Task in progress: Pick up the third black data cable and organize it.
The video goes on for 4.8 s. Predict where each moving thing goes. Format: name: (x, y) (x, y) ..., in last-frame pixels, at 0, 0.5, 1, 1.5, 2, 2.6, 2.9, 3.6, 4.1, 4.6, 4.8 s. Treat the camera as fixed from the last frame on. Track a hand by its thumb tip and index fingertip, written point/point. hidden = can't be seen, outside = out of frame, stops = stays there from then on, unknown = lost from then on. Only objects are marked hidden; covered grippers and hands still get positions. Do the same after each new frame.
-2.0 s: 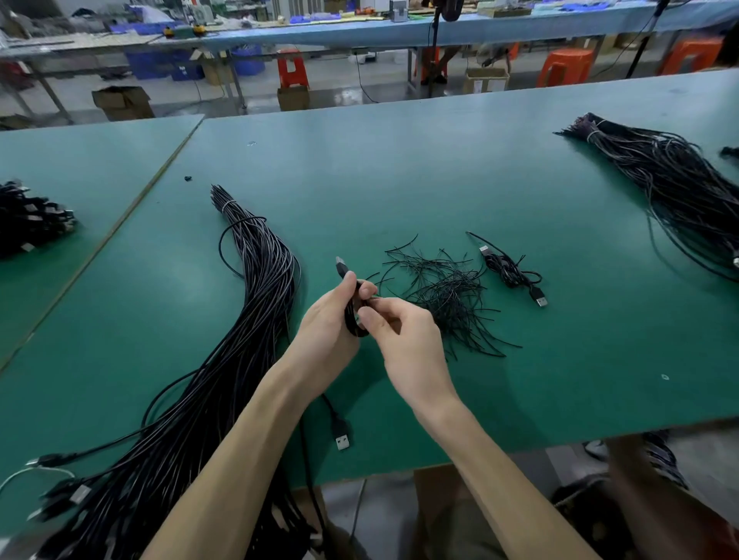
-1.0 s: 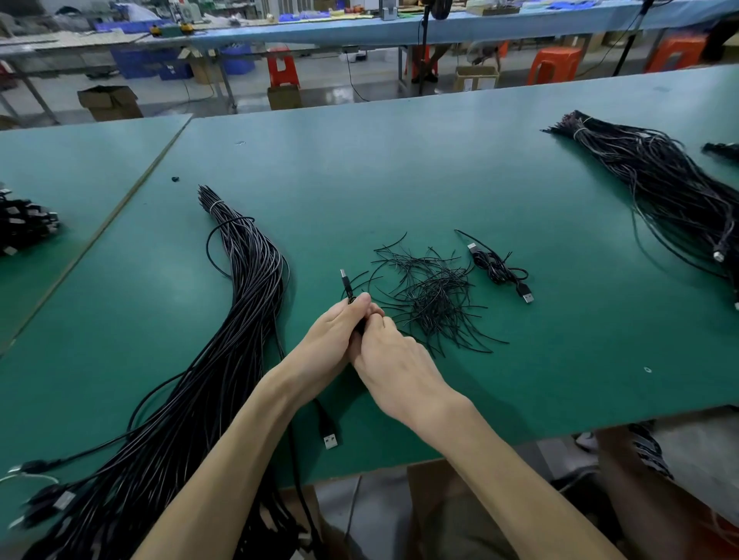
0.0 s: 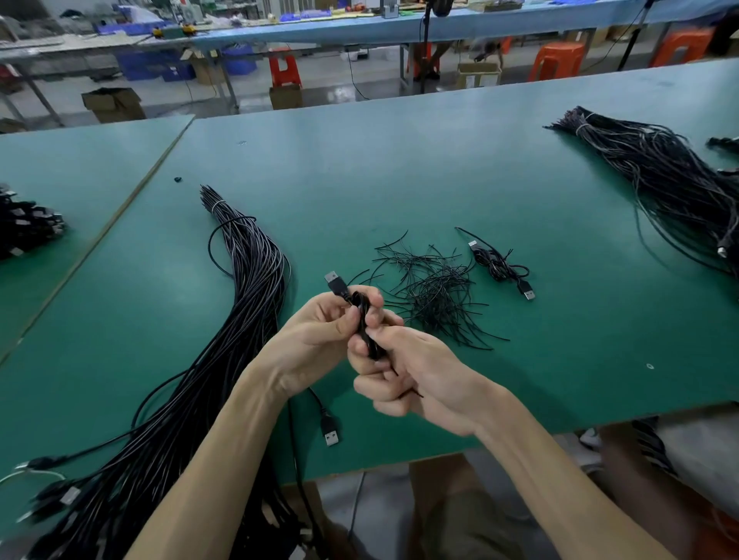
coiled black USB cable: (364, 321) (367, 322) (372, 316) (359, 315) (374, 322) (367, 319) (334, 292) (347, 299) (356, 300) (363, 308) (367, 313)
thin black twist tie: hidden hidden hidden (386, 311) (371, 302) (371, 296) (340, 307) (343, 287) (353, 289) (366, 295) (372, 300)
left hand: (372, 304)/(389, 300) (365, 303)/(382, 302) (367, 297)/(383, 305) (355, 300)/(364, 310) (373, 307)/(388, 318) (370, 304)/(380, 316) (331, 277)/(351, 292) (348, 282)/(354, 290) (356, 284)/(361, 291) (364, 296)/(373, 303) (367, 300)/(375, 303)
right hand: (361, 326)/(364, 353) (367, 317)/(369, 350) (386, 312)/(349, 335) (390, 304)/(371, 311) (372, 289)/(369, 289) (372, 293)/(371, 285) (371, 312)/(380, 313) (357, 316)/(350, 325) (368, 314)/(355, 319) (374, 318)/(367, 336) (376, 326)/(375, 334)

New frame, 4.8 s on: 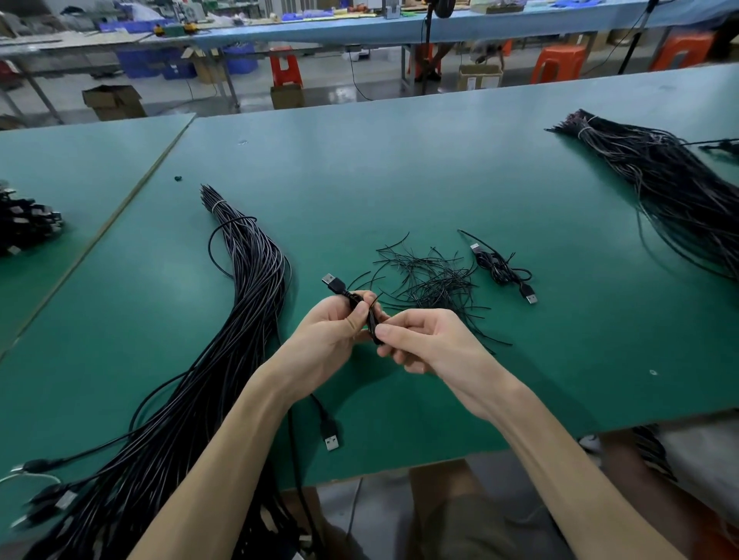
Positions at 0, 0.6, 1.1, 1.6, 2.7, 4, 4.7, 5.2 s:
thin black twist tie: (374, 304) hidden hidden (373, 308) (378, 312) (385, 322) (376, 314) (370, 313)
left hand: (369, 304)/(377, 307) (377, 316)/(381, 321) (378, 313)/(381, 310) (363, 301)/(370, 299) (370, 305)/(374, 304) (377, 316)/(383, 318) (371, 311)/(383, 308) (367, 311)/(378, 304)
right hand: (378, 330)/(377, 338) (382, 338)/(377, 352) (392, 338)/(381, 345) (367, 333)/(369, 334) (379, 326)/(376, 338) (391, 324)/(385, 334) (376, 323)/(379, 328) (373, 326)/(371, 322)

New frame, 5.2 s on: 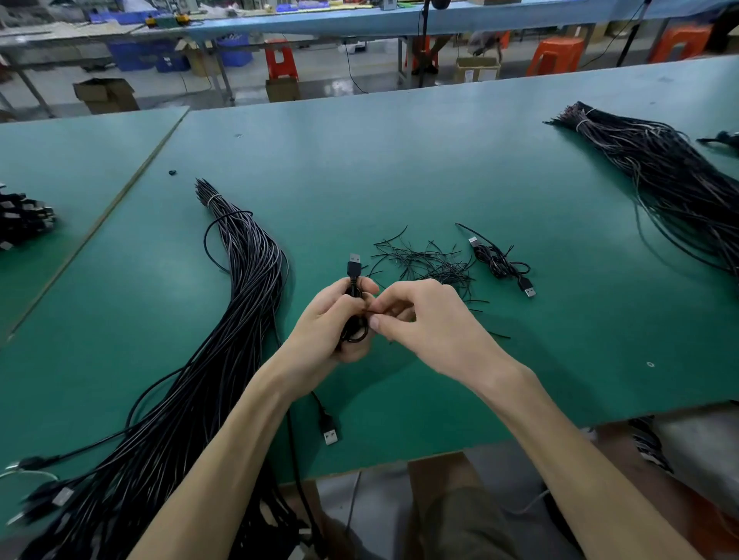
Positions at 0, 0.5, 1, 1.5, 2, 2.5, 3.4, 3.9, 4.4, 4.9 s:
coiled black USB cable: (354, 312) (344, 311) (356, 316) (341, 304) (353, 313) (345, 309) (354, 315) (349, 307) stops
thin black twist tie: (368, 308) (361, 309) (365, 319) (357, 295) (362, 314) (354, 308) hidden hidden hidden hidden
left hand: (365, 307)/(376, 299) (354, 301)/(370, 296) (364, 315)/(376, 316) (354, 295)/(362, 287) (362, 309)/(373, 302) (359, 301)/(369, 295) (367, 310)/(378, 307) (363, 307)/(380, 295) (366, 303)/(391, 293) (365, 303)/(364, 305)
right hand: (371, 321)/(369, 317) (355, 328)/(364, 322) (361, 328)/(372, 327) (360, 303)/(360, 315) (364, 322)/(368, 336) (358, 303)/(355, 323) (366, 298)/(356, 293) (355, 318)/(351, 295) (353, 318)/(355, 296) (350, 309)/(361, 302)

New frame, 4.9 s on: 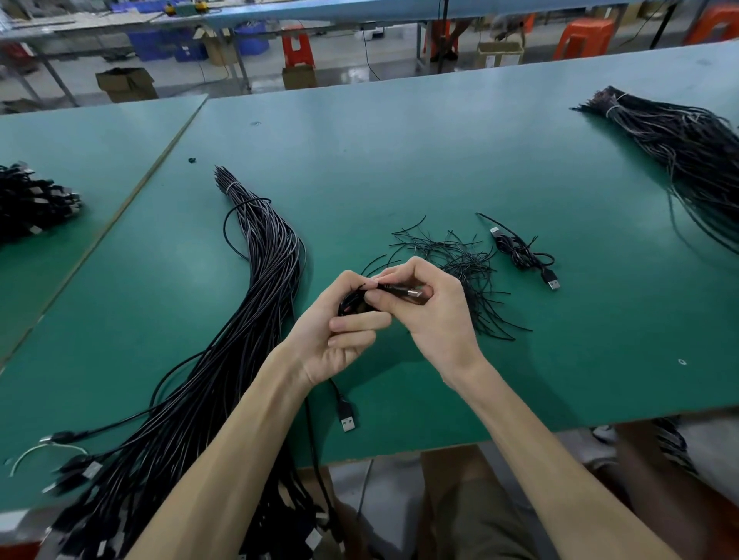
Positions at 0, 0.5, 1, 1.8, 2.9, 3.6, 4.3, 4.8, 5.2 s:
coiled black USB cable: (367, 298) (378, 303) (382, 311) (385, 307) (387, 311) (413, 288) (421, 276) (421, 276) (407, 297)
thin black twist tie: hidden hidden hidden hidden hidden (374, 286) (392, 284) (382, 263) (395, 284)
left hand: (385, 291)/(384, 293) (386, 284)/(388, 298) (390, 294)/(411, 297) (387, 302)/(419, 287) (383, 290)/(401, 321) (359, 286)/(377, 286) (385, 276)/(391, 280) (379, 268)/(389, 266) (389, 282)/(402, 287)
right hand: (369, 297)/(381, 289) (377, 299)/(398, 296) (391, 307)/(402, 305) (403, 310)/(401, 312) (417, 320)/(399, 314) (408, 297)/(419, 300) (413, 285)/(426, 293) (413, 285)/(423, 292) (395, 305)/(410, 308)

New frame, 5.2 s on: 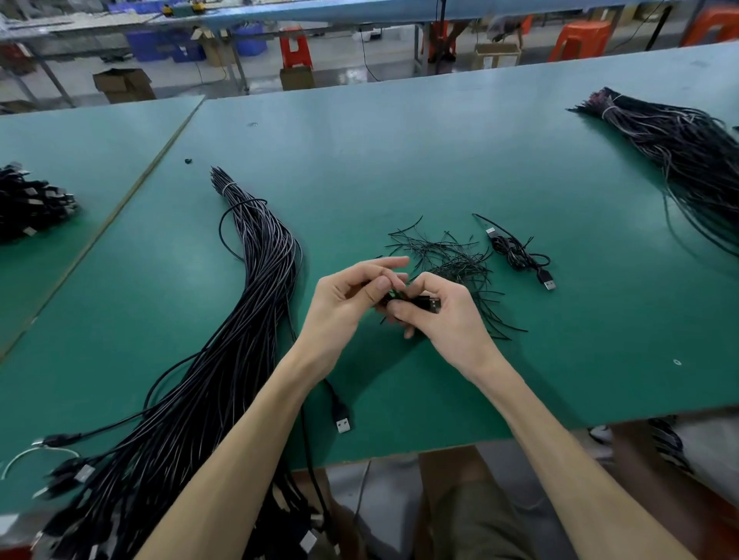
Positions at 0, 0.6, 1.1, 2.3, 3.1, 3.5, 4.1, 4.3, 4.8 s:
coiled black USB cable: (403, 299) (379, 304) (376, 303) (397, 277) (377, 294) (383, 291) (393, 282) (397, 278) (391, 282)
thin black twist tie: (390, 285) (361, 277) (363, 274) (384, 291) (366, 303) (373, 299) (366, 285) (370, 289) (387, 295)
left hand: (384, 284)/(397, 289) (365, 282)/(382, 286) (368, 282)/(383, 289) (383, 289)/(384, 290) (375, 306)/(391, 290) (375, 305)/(389, 281) (385, 291)/(390, 271) (394, 301)/(396, 285) (393, 300)/(399, 294)
right hand: (391, 307)/(405, 309) (386, 306)/(392, 305) (394, 312)/(396, 307) (401, 289)/(403, 299) (387, 305)/(390, 308) (394, 301)/(396, 314) (396, 293)/(399, 312) (400, 290)/(402, 310) (396, 296)/(399, 309)

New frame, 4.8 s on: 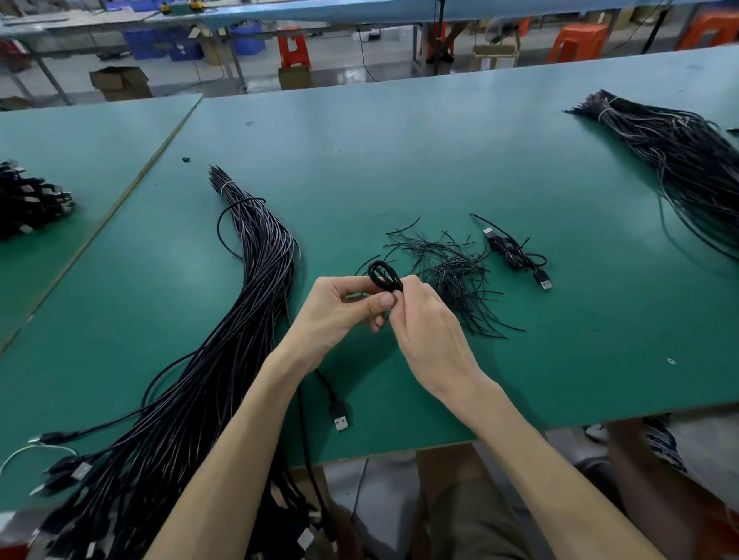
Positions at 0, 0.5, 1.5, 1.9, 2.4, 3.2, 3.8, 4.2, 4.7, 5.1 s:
coiled black USB cable: (389, 281) (383, 287) (371, 300) (376, 295) (387, 292) (385, 292) (382, 294) (377, 297) (377, 305) (378, 307)
left hand: (391, 298)/(397, 293) (389, 305)/(390, 300) (387, 310)/(376, 296) (385, 303)/(385, 290) (374, 284)/(386, 275) (385, 306)/(389, 277) (392, 309)/(387, 283) (387, 306)/(379, 292) (384, 300)/(378, 292) (384, 295)/(378, 292)
right hand: (394, 295)/(397, 307) (390, 300)/(396, 319) (403, 315)/(386, 311) (397, 303)/(388, 309) (400, 292)/(392, 306) (398, 294)/(398, 317) (396, 298)/(399, 322) (392, 304)/(389, 322) (373, 316)/(381, 327) (372, 316)/(388, 312)

